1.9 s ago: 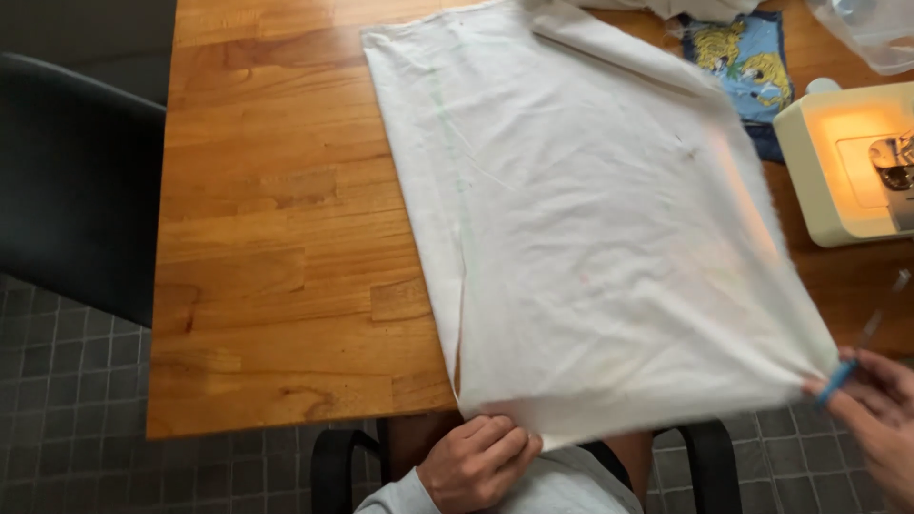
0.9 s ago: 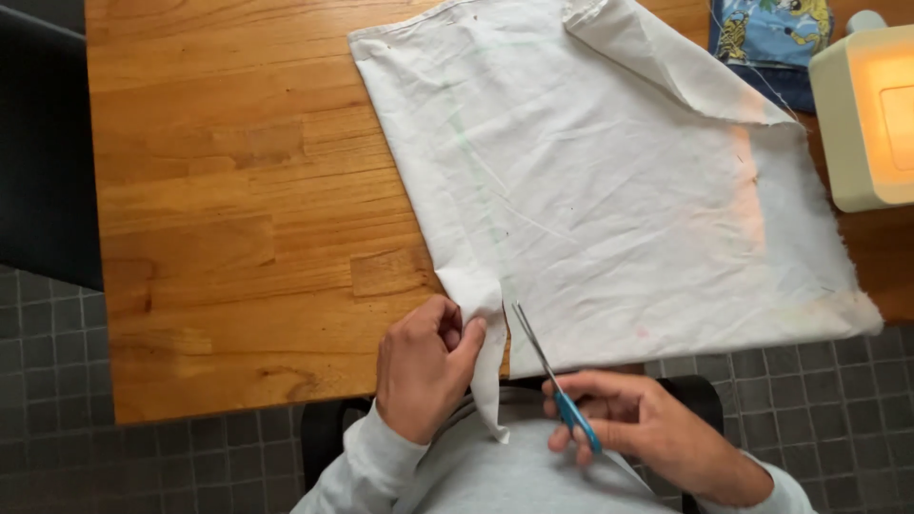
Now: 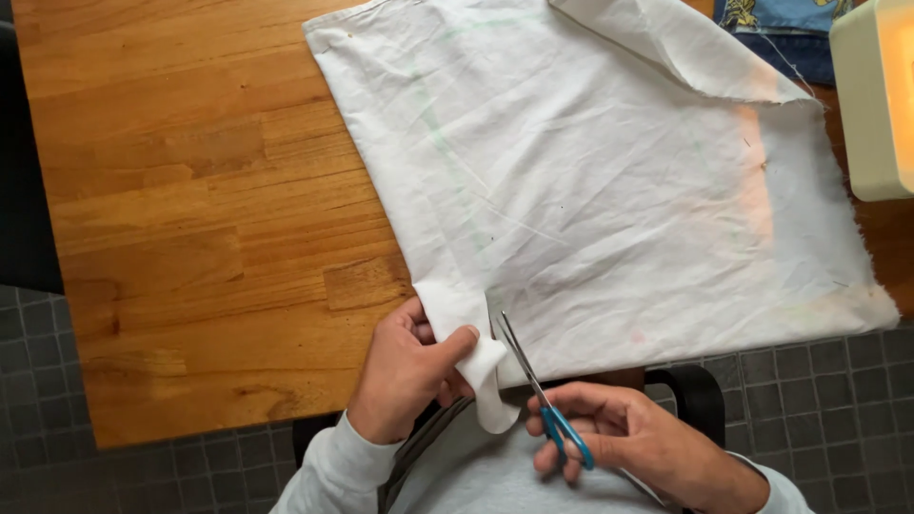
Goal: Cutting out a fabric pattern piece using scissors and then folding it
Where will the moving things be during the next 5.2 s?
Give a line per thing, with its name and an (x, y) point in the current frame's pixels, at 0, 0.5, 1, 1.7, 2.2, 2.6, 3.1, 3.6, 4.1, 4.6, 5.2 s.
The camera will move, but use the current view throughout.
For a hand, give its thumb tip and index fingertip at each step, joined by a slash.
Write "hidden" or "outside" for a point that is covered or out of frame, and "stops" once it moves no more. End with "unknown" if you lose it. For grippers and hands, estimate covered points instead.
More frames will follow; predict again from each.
blue-handled scissors: (541, 395) (510, 350) (504, 330) (502, 332) (501, 331) (496, 330) (496, 324) (491, 306) (484, 290) (475, 274) (469, 260)
large white fabric piece: (600, 186) (590, 180) (587, 177) (585, 175) (582, 169) stops
left hand: (473, 331)/(469, 318) (474, 300)/(472, 334) (478, 301)/(472, 330) (478, 305)/(471, 335) (478, 308)/(467, 335) (476, 306)/(464, 334) (477, 307)/(466, 336) (475, 306)/(465, 334) (474, 309)/(475, 332) (474, 312)/(480, 330) (472, 314)/(489, 326)
right hand: (564, 442)/(528, 409) (522, 386)/(492, 365) (516, 368)/(490, 357) (519, 372)/(490, 349) (519, 374)/(488, 349) (518, 374)/(488, 349) (513, 370)/(484, 342) (505, 348)/(480, 323) (496, 330)/(472, 313) (487, 314)/(463, 301) (482, 300)/(460, 289)

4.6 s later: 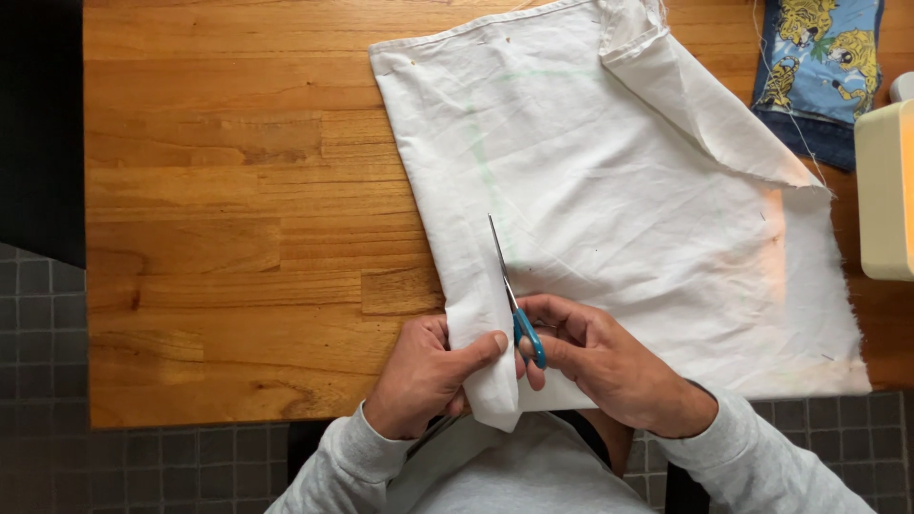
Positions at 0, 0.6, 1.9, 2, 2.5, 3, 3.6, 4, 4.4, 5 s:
blue-handled scissors: (513, 300) (507, 285) (499, 257) (499, 254) (493, 236) (489, 221) (483, 202) (480, 184) (479, 177) (474, 164)
large white fabric piece: (617, 221) (615, 219) (619, 218) (621, 218) (618, 217) (621, 218) (621, 217) (620, 212) (621, 209) (619, 201)
left hand: (503, 335)/(505, 353) (503, 338)/(516, 351) (498, 338)/(510, 335) (498, 338)/(510, 332) (494, 339)/(499, 344) (496, 343)/(480, 363) (495, 343)/(480, 365) (495, 345)/(481, 368) stops
right hand: (522, 340)/(495, 323) (518, 325)/(493, 311) (514, 295)/(487, 282) (511, 288)/(486, 276) (499, 277)/(477, 262) (496, 256)/(477, 245) (491, 240)/(472, 230) (484, 218)/(470, 213) (482, 216)/(466, 202) (482, 197)/(470, 193)

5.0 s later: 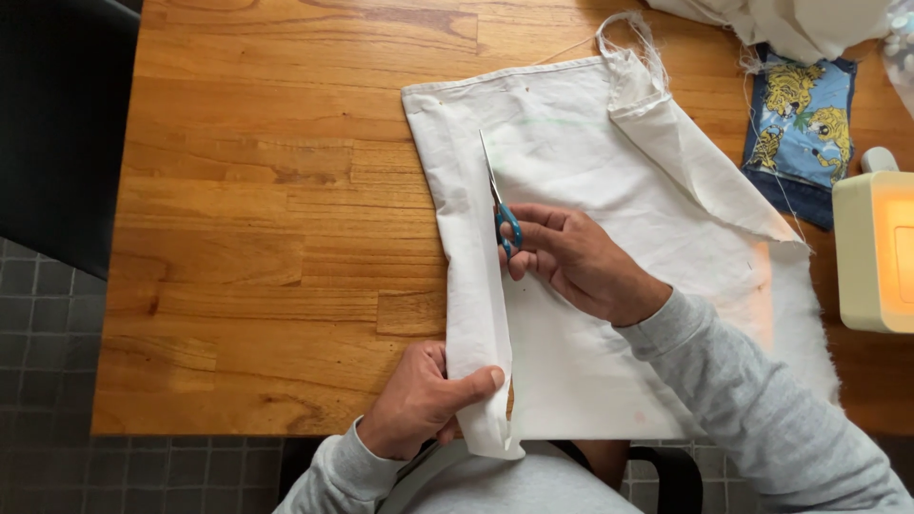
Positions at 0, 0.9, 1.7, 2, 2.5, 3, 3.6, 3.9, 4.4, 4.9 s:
blue-handled scissors: (497, 200) (492, 177) (493, 158) (490, 137) (488, 133) (489, 131) (485, 115) (488, 99) (485, 81) (548, 91)
large white fabric piece: (628, 243) (627, 233) (626, 228) (630, 222) (631, 218) (632, 215) (633, 215) (634, 216) (623, 227) (628, 262)
white fabric strip: (473, 271) (471, 271) (471, 267) (474, 268) (472, 269) (469, 267) (469, 264) (472, 263) (470, 263) (349, 201)
left hand: (504, 374)/(488, 397) (503, 376)/(484, 406) (502, 373)/(478, 399) (503, 378)/(472, 402) (501, 379)/(464, 405) (499, 378)/(463, 405) (501, 379)/(463, 405) (501, 381)/(466, 404) (499, 378)/(461, 404) (345, 249)/(337, 262)
right hand: (503, 231)/(490, 226) (500, 206)/(487, 202) (501, 190)/(490, 179) (496, 161)/(491, 171) (492, 159)/(482, 160) (494, 155)/(484, 153) (491, 139)/(481, 138) (490, 123)/(483, 126) (492, 109)/(489, 113) (550, 118)/(530, 113)

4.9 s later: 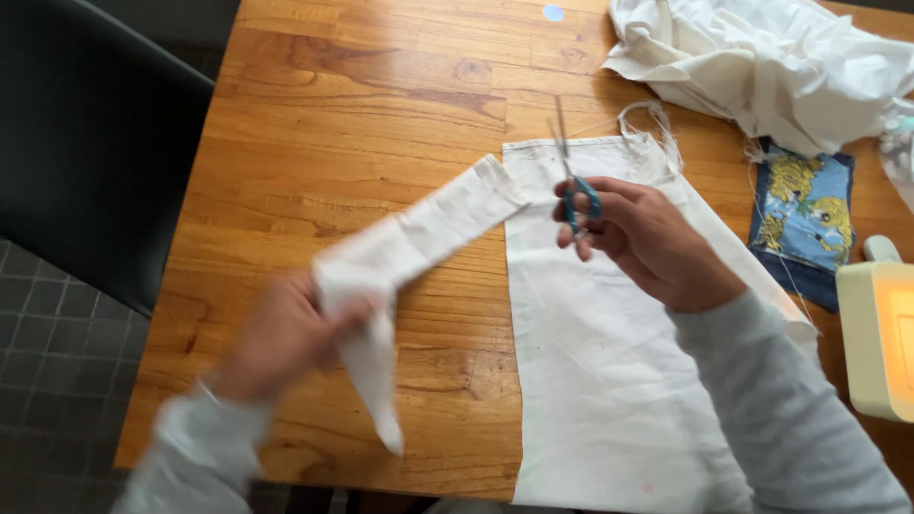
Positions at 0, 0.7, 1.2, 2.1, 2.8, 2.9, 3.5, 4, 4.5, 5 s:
blue-handled scissors: (570, 176) (832, 480) outside (765, 342) (762, 339) (759, 341) (744, 322) (834, 211) (789, 159) (755, 355)
large white fabric piece: (636, 321) (636, 321) (632, 355) (533, 380) (521, 380) (523, 378) (508, 371) (569, 352) (606, 287) (610, 291)
white fabric strip: (383, 260) (358, 37) (376, 64) stops
left hand: (376, 305)/(366, 316) (494, 59)/outside (556, 242)/(568, 179) (343, 352)/(284, 321) (403, 263)/(394, 259) (399, 263)/(386, 259) (561, 287)/(551, 248) (595, 214)/(593, 202) (593, 158)/(593, 120) (408, 264)/(421, 235)
right hand: (572, 200)/(552, 192) (786, 498)/(810, 478) outside (731, 380)/(759, 366) (736, 377)/(750, 359) (738, 382)/(748, 364) (719, 357)/(731, 329) (791, 258)/(830, 230) (766, 208)/(798, 166) (727, 404)/(757, 358)

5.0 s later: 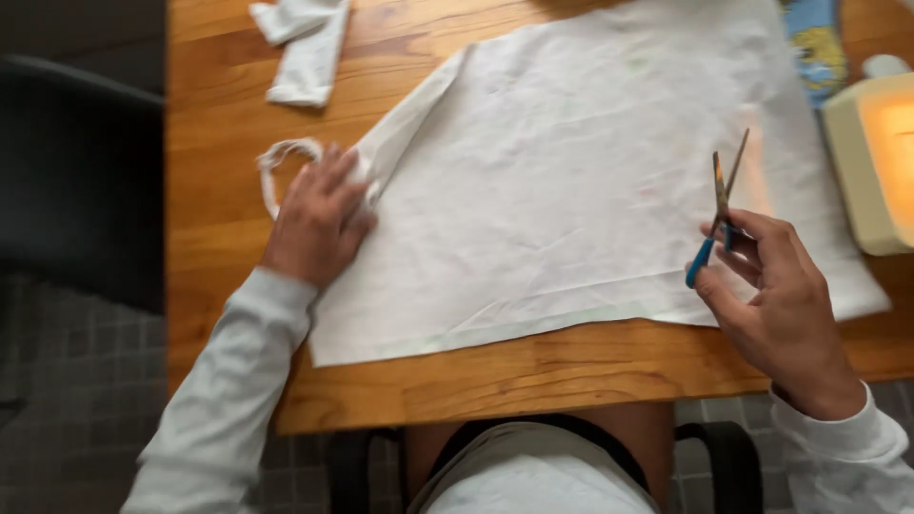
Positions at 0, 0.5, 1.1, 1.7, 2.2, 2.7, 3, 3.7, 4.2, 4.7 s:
blue-handled scissors: (721, 214) (696, 212) (714, 61) (674, 46) outside (599, 151) (548, 241) (510, 511) (484, 469) (492, 466)
large white fabric piece: (571, 193) (520, 186) (521, 212) (512, 217) (513, 214) (499, 191) (485, 195) (485, 231) (493, 230) (497, 226)
left hand: (369, 216)/(372, 184) (342, 257)/(342, 216) (351, 319)/(337, 282) (386, 271)/(346, 171) (392, 285)/(345, 188) (431, 281)/(365, 206) (430, 384)/(388, 314) (438, 444)/(432, 433) (450, 428)/(430, 423) (453, 422)/(460, 424)
right hand: (702, 273)/(723, 217) (680, 253)/(698, 207) (684, 92)/(695, 114) (667, 84)/(680, 74) (667, 51)/(675, 28) unknown

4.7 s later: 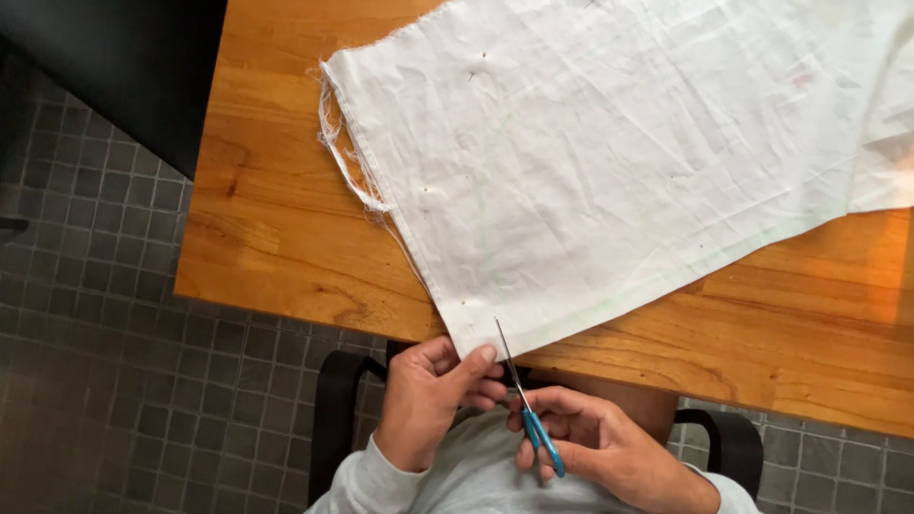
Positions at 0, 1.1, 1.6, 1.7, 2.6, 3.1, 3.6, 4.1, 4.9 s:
blue-handled scissors: (524, 404) (522, 404) (514, 392) (516, 395) (503, 376) (499, 364) (491, 351) (488, 341) (485, 325)
large white fabric piece: (607, 150) (609, 149) (607, 147) (607, 146) (604, 144) (601, 139) (600, 139) (594, 135) (593, 132)
left hand: (492, 349)/(495, 354) (498, 356)/(501, 368) (499, 356)/(498, 380) (499, 356)/(498, 381) (494, 359)/(485, 386) (493, 365)/(490, 390) (490, 372)/(476, 395) (486, 375)/(474, 398) (479, 377)/(481, 399)
right hand: (541, 445)/(514, 417) (533, 447)/(512, 415) (526, 438)/(505, 406) (530, 441)/(508, 405) (515, 421)/(491, 387) (509, 409)/(489, 378) (496, 394)/(476, 363) (493, 383)/(476, 357) (485, 364)/(469, 343)

